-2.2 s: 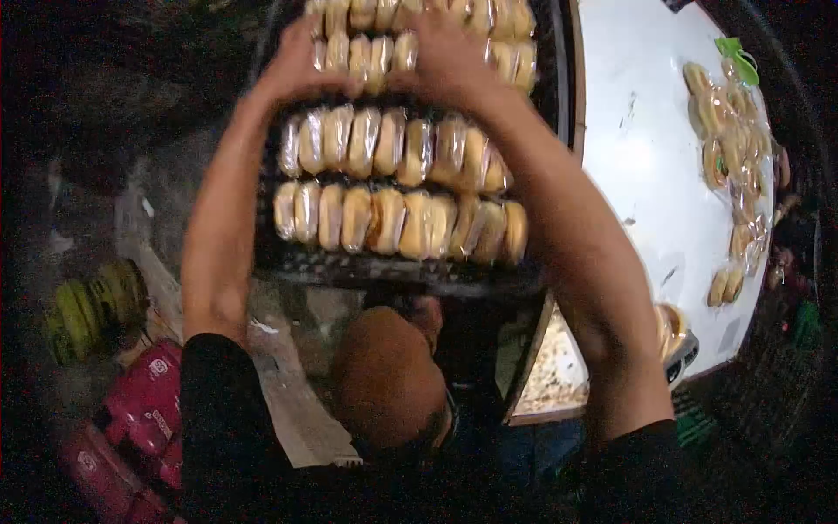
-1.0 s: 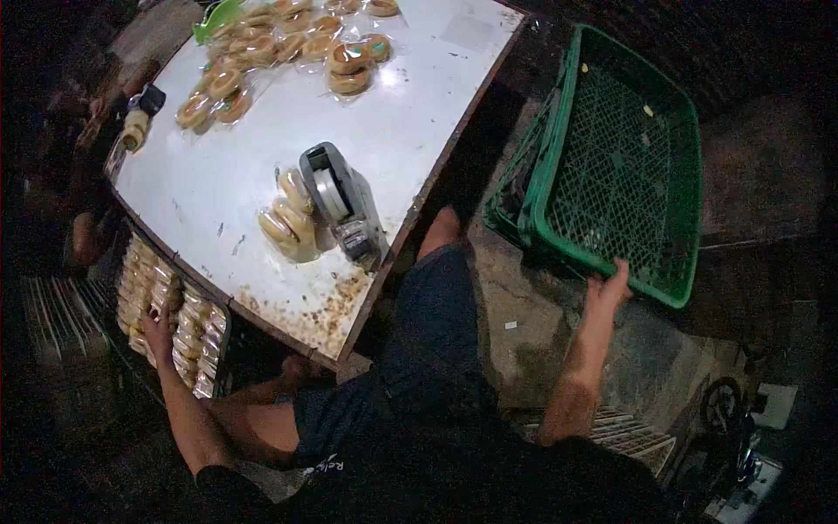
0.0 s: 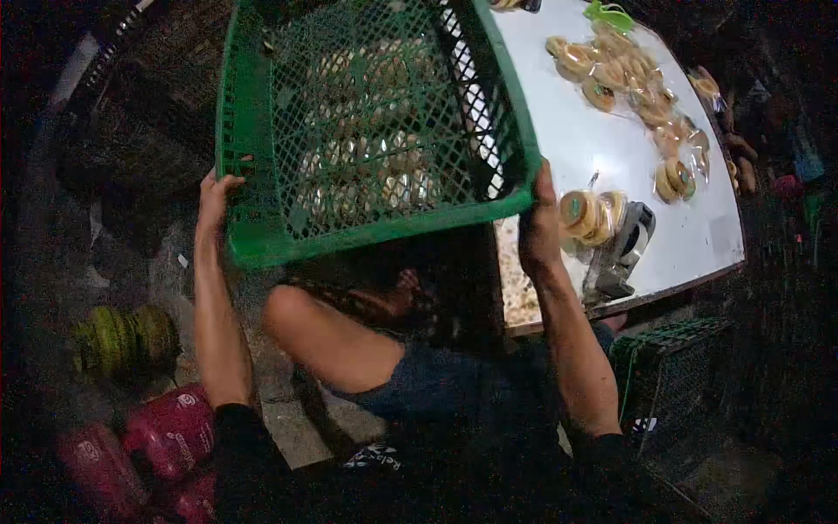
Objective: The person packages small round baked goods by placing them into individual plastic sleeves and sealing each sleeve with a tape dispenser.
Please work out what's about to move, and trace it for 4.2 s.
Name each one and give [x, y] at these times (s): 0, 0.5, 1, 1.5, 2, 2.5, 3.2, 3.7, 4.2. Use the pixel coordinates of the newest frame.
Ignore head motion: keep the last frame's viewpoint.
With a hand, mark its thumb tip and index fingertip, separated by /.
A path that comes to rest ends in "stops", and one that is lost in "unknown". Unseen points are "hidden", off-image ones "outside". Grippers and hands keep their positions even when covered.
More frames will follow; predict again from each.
green plastic crate: [373, 124] [366, 122] [362, 111] [363, 101] [357, 121] stops
round bun in plastic sleeve: [666, 182] [666, 182] [659, 175] [653, 171] [564, 134] [637, 268] [594, 215] [539, 202] [587, 232]
round bun in plastic sleeve: [681, 177] [681, 177] [673, 167] [667, 160] [542, 154] [546, 177] stops
left hand: [232, 177]/[237, 163] [250, 150]/[240, 146] [481, 184]/[462, 156] [491, 177]/[464, 159] [494, 169]/[468, 135] [644, 235]/[641, 220] [602, 167]/[581, 137] [558, 169]/[550, 159] [592, 213]/[587, 198]
right hand: [546, 173]/[520, 150] [493, 138]/[473, 144] [570, 118]/[569, 116] [656, 155]/[659, 151] [558, 131]/[577, 122] [673, 250]/[663, 246] [649, 190]/[639, 187] [554, 197]/[550, 183] [608, 214]/[615, 210]

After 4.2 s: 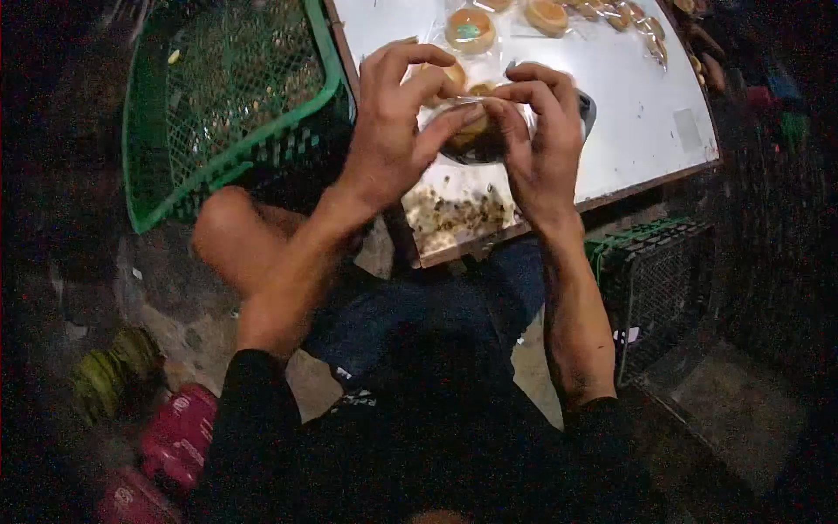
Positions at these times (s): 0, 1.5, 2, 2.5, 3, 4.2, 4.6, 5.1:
round bun in plastic sleeve: [471, 131] [387, 46] [470, 101] hidden hidden [466, 103] stops
round bun in plastic sleeve: hidden hidden outside [495, 117] [490, 99] [477, 140] [451, 182] [437, 151]
left hand: [466, 104]/[455, 85] [377, 35]/[363, 14] [472, 51]/[432, 59] [471, 49]/[463, 56] [473, 90]/[451, 85] [429, 51]/[441, 83] [425, 63]/[426, 90] [438, 81]/[445, 92]
right hand: [495, 100]/[505, 92] [442, 44]/[440, 36] outside [525, 101]/[553, 78] [570, 82]/[579, 77] [557, 101]/[551, 96] [567, 119]/[548, 104] [502, 81]/[545, 69]

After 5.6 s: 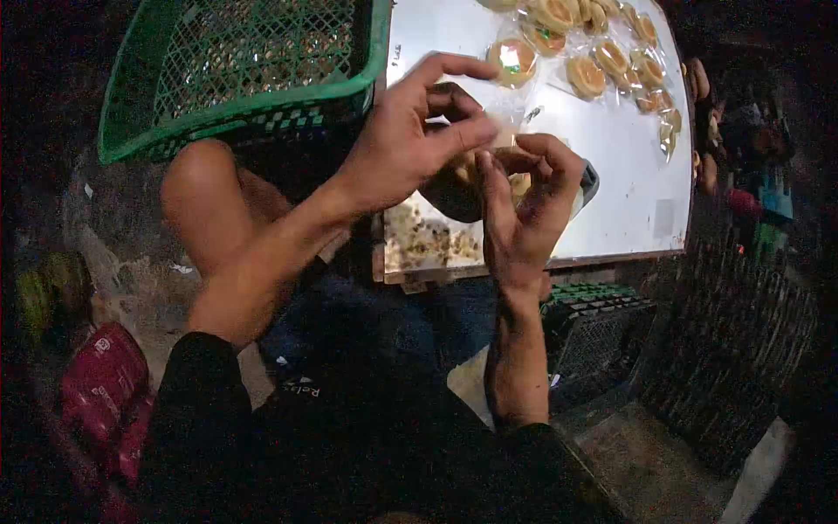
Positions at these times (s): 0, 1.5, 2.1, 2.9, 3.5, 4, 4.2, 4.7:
round bun in plastic sleeve: [461, 183] [488, 227] [475, 138] hidden hidden [472, 140] stops
round bun in plastic sleeve: [512, 60] [512, 60] [512, 60] [494, 183] [477, 227] [441, 196] [441, 203] [488, 163]
left hand: [491, 131]/[490, 82] [485, 179]/[472, 170] [490, 119]/[450, 95] [511, 121]/[501, 122] [537, 221]/[527, 198] [487, 158]/[484, 139] [488, 145]/[472, 85] [513, 124]/[484, 117]
right hand: [495, 162]/[513, 141] [497, 237]/[498, 235] [576, 101]/[576, 105] [597, 172]/[588, 171] [603, 235]/[595, 222] [485, 202]/[516, 172] [494, 179]/[517, 151] [574, 159]/[589, 149]

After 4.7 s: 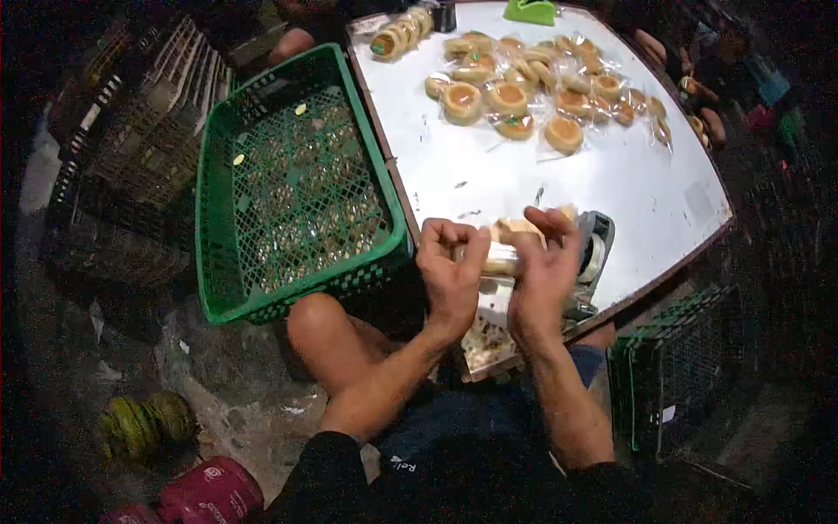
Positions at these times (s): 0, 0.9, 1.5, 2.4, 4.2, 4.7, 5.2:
round bun in plastic sleeve: [508, 244] [508, 244] [510, 240] [506, 233] hidden hidden [344, 234]
round bun in plastic sleeve: [499, 258] [501, 284] [446, 233] hidden hidden hidden [309, 250]
pair of wrapped buns: [531, 239] [531, 239] [534, 243] [524, 219] hidden hidden [370, 221]
left hand: [483, 231]/[465, 236] [492, 259]/[478, 256] [478, 246]/[449, 222] [499, 248]/[498, 207] [436, 182]/[424, 150] [445, 180]/[434, 152] [480, 178]/[455, 157]
right hand: [530, 230]/[542, 215] [526, 324]/[526, 326] [513, 259]/[528, 229] [535, 225]/[522, 198] [687, 191]/[688, 177] [587, 120]/[597, 109] [507, 176]/[526, 169]

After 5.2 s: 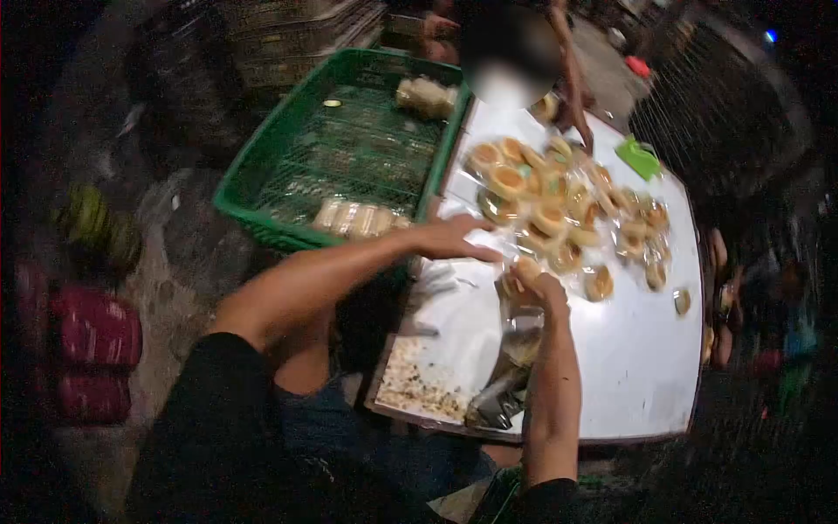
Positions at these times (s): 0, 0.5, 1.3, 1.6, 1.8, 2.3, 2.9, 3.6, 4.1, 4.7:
round bun in plastic sleeve: [526, 272] [438, 179] [472, 275] [457, 314] [441, 337] [438, 325] [414, 307] [426, 344] [447, 367] [426, 340]
left hand: [493, 260]/[488, 230] [461, 192]/[473, 194] [468, 248]/[475, 260] [461, 241]/[471, 276] [478, 264]/[482, 287] [458, 257]/[472, 263] [450, 251]/[447, 226] [461, 266]/[460, 280] [477, 327]/[481, 333] [460, 310]/[473, 274]
right hand: [519, 275]/[539, 281] [465, 241]/[502, 209] [521, 299]/[522, 279] [486, 331]/[511, 321] [464, 343]/[479, 331] [524, 343]/[521, 336] [513, 321]/[505, 308] [510, 337]/[507, 329] [515, 345]/[525, 342] [456, 328]/[479, 314]

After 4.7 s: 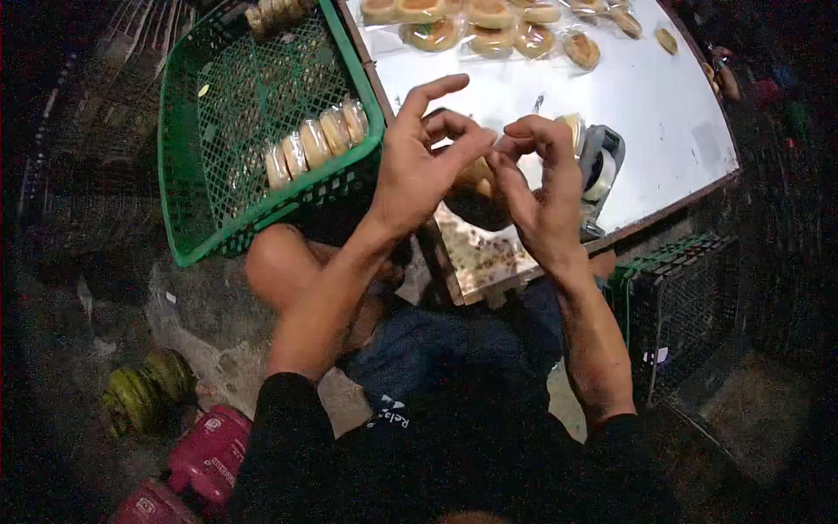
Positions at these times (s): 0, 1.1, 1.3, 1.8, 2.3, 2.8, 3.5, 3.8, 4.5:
round bun in plastic sleeve: [479, 194] [514, 163] [497, 172] [525, 202] [562, 134] [542, 134] stops
round bun in plastic sleeve: hidden hidden hidden hidden hidden outside [488, 178] [507, 199] [464, 155]
left hand: [485, 134]/[467, 88] [512, 116]/[487, 116] [502, 131]/[482, 132] [534, 163]/[515, 157] [581, 112]/[550, 101] [423, 37]/[391, 34] [462, 108]/[459, 112] [481, 109]/[474, 121] [452, 98]/[451, 106]
right hand: [494, 159]/[510, 124] [600, 208]/[598, 215] [614, 202]/[606, 210] [545, 171]/[542, 157] [600, 47]/[601, 52] outside [549, 128]/[540, 127] [600, 133]/[580, 129] [471, 148]/[473, 113]

